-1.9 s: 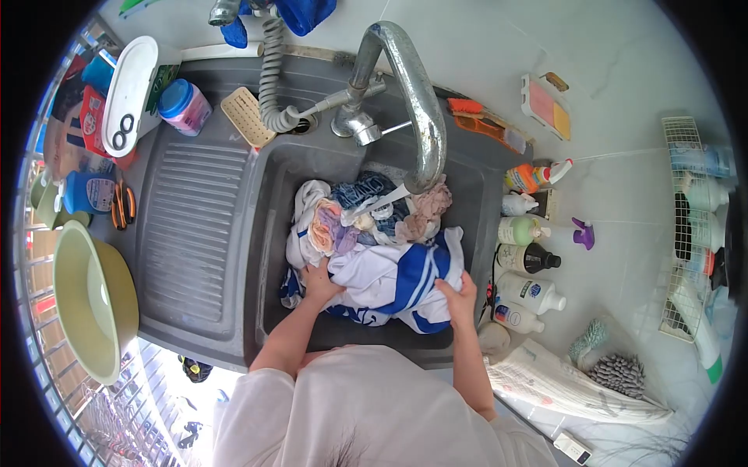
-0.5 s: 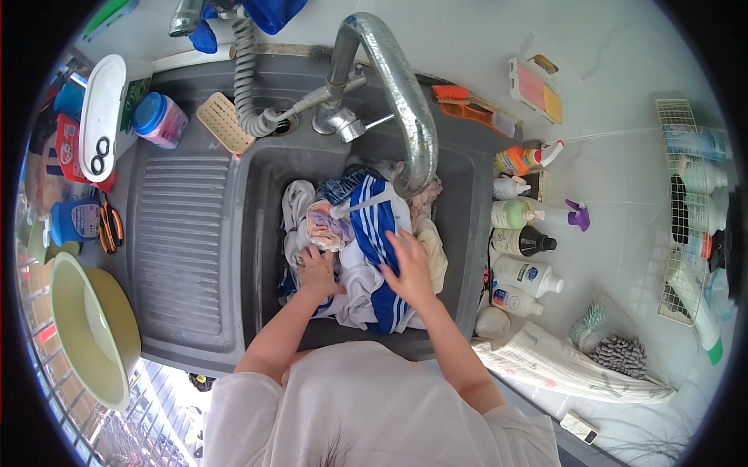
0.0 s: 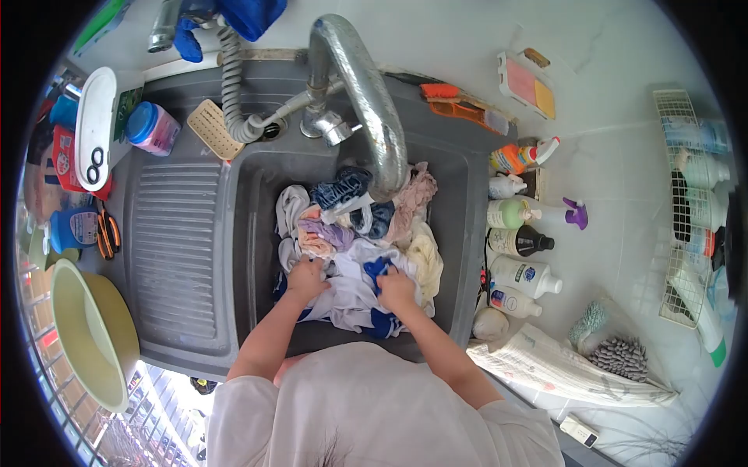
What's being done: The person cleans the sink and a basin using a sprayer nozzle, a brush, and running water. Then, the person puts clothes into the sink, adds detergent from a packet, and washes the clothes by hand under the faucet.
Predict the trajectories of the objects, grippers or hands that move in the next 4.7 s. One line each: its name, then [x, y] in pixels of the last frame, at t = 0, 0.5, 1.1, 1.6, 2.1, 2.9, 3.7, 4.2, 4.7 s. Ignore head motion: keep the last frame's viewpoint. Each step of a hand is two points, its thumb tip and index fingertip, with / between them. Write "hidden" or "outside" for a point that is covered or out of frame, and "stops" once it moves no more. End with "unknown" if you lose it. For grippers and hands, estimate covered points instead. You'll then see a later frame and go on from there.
white and blue jersey: [351, 286] [346, 275] [348, 271] [367, 287] stops
small lilac garment: [332, 236] [332, 236] [332, 236] hidden hidden [322, 226] [351, 232] [375, 252] [381, 224]
small peach garment: [312, 239] [312, 239] [312, 239] hidden hidden hidden hidden hidden [335, 226]
left hand: [328, 291]/[318, 269] [334, 311]/[328, 294] [332, 301]/[325, 290] [325, 175]/[354, 173] [345, 175]/[363, 175] [310, 195]/[311, 195] [344, 212]/[354, 214] [336, 290]/[336, 274] [328, 265]/[326, 235]
right hand: [381, 295]/[379, 286] [361, 317]/[366, 307] [367, 313]/[365, 297] [351, 166]/[334, 177] [325, 211]/[341, 178] [327, 241]/[328, 220] [356, 194]/[361, 187] [386, 244]/[387, 234] [379, 244]/[382, 224]

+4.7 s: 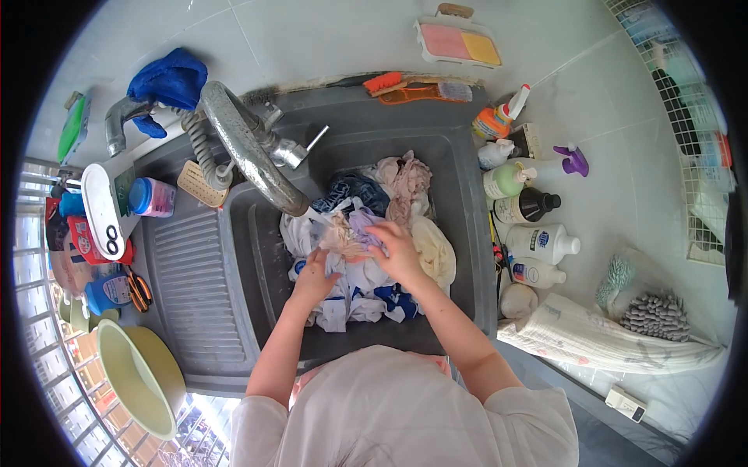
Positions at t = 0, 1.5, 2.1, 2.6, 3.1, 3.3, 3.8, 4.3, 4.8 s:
white and blue jersey: [354, 292] [354, 292] [354, 292] [354, 292] [354, 292] [328, 276] [333, 279] [338, 279] [317, 281]
small lilac garment: [365, 226] [356, 249] [356, 249] [356, 249] [356, 249] [356, 249] [364, 272] [371, 258] [371, 258]
small peach garment: [338, 237] hidden [333, 252] [349, 248] [408, 240] stops
left hand: [334, 275]/[327, 249] [287, 210]/[309, 207] [336, 290]/[324, 264] [334, 298]/[329, 289] [308, 294]/[298, 265] [329, 307]/[314, 269] [339, 317]/[333, 288] [331, 295]/[334, 283] [346, 310]/[326, 290]
right hand: [372, 246]/[369, 226] [304, 198]/[300, 196] [325, 288]/[332, 276] [358, 244]/[348, 226] [394, 258]/[394, 243] [351, 282]/[343, 273] [376, 289]/[370, 267] [331, 274]/[318, 264] [293, 262]/[287, 239]

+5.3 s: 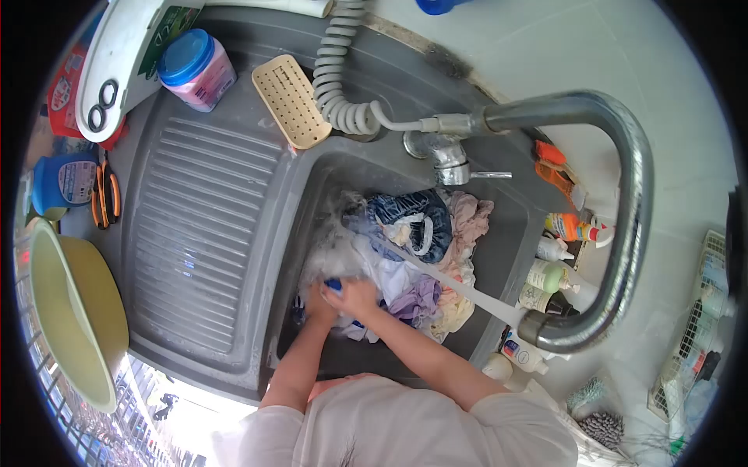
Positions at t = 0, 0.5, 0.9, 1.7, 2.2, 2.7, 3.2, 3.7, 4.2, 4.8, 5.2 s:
white and blue jersey: [365, 280] [348, 291] [359, 269] [378, 287] [379, 311] stops
small lilac garment: [417, 299] [417, 299] [417, 299] [428, 311] [346, 270] [333, 258] [341, 243] [378, 275] [381, 278] [453, 298] [459, 317]
small peach garment: [449, 298] [449, 298] [449, 298] [449, 298] hidden hidden hidden hidden hidden [401, 252] [396, 251]
left hand: [336, 301]/[327, 285] [347, 298]/[326, 270] [347, 292]/[331, 270] [347, 301]/[331, 284] [340, 280]/[322, 262] [341, 272]/[317, 252] [334, 259]/[326, 250] [383, 224]/[397, 237] [384, 241]/[399, 252] [376, 260]/[370, 249] [380, 248]/[372, 234]
right hand: [326, 292]/[342, 286] [334, 224]/[337, 219] [331, 285]/[336, 271] [420, 309]/[428, 299] [349, 279]/[351, 272] [331, 237]/[334, 223] [343, 222]/[347, 211] [373, 269]/[381, 271] [394, 239]/[401, 243] [469, 303]/[467, 306] [462, 292]/[477, 285]

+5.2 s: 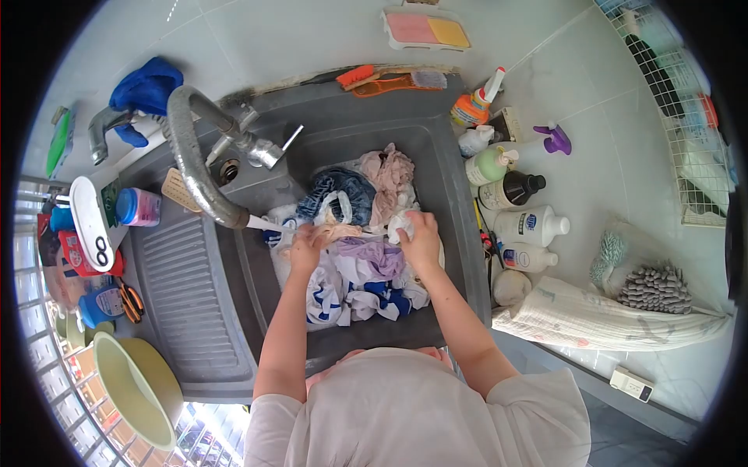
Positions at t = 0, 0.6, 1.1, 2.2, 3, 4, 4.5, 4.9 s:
small peach garment: [333, 233] [319, 242] [285, 253] [311, 251] [303, 265] [292, 275] [292, 274] [313, 275]
small white garment: [401, 225] [387, 233] [357, 235] stops
left hand: [320, 239]/[310, 233] [292, 227]/[299, 226] [252, 244]/[270, 238] [283, 244]/[301, 242] [290, 265]/[304, 258] [276, 264]/[293, 261] [291, 260]/[302, 252] [304, 260]/[316, 255]
right hand: [398, 232]/[407, 218] [394, 243]/[399, 228] [296, 252]/[290, 246] [259, 275]/[270, 265] [296, 232]/[301, 233] [268, 269]/[278, 272] [284, 264]/[294, 265] [298, 260]/[306, 264]

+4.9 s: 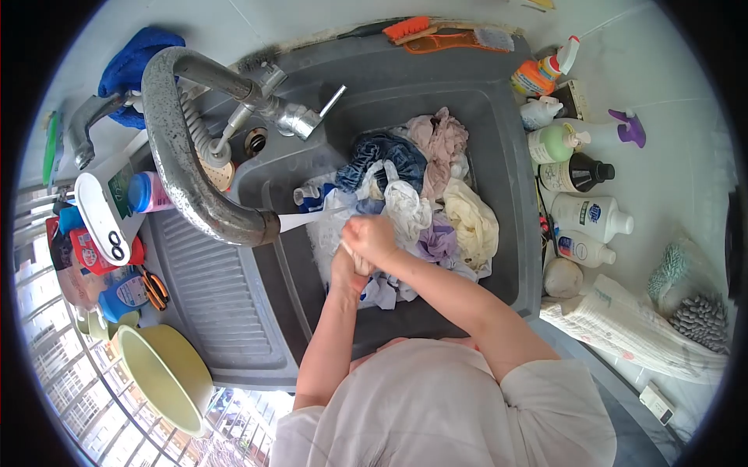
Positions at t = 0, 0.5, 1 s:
small peach garment: [355, 257] [338, 255] hidden
left hand: [345, 237]/[358, 232] [329, 261]/[337, 251] [322, 250]/[333, 241]
right hand: [339, 241]/[348, 245] [328, 239]/[332, 228] [325, 250]/[325, 242]

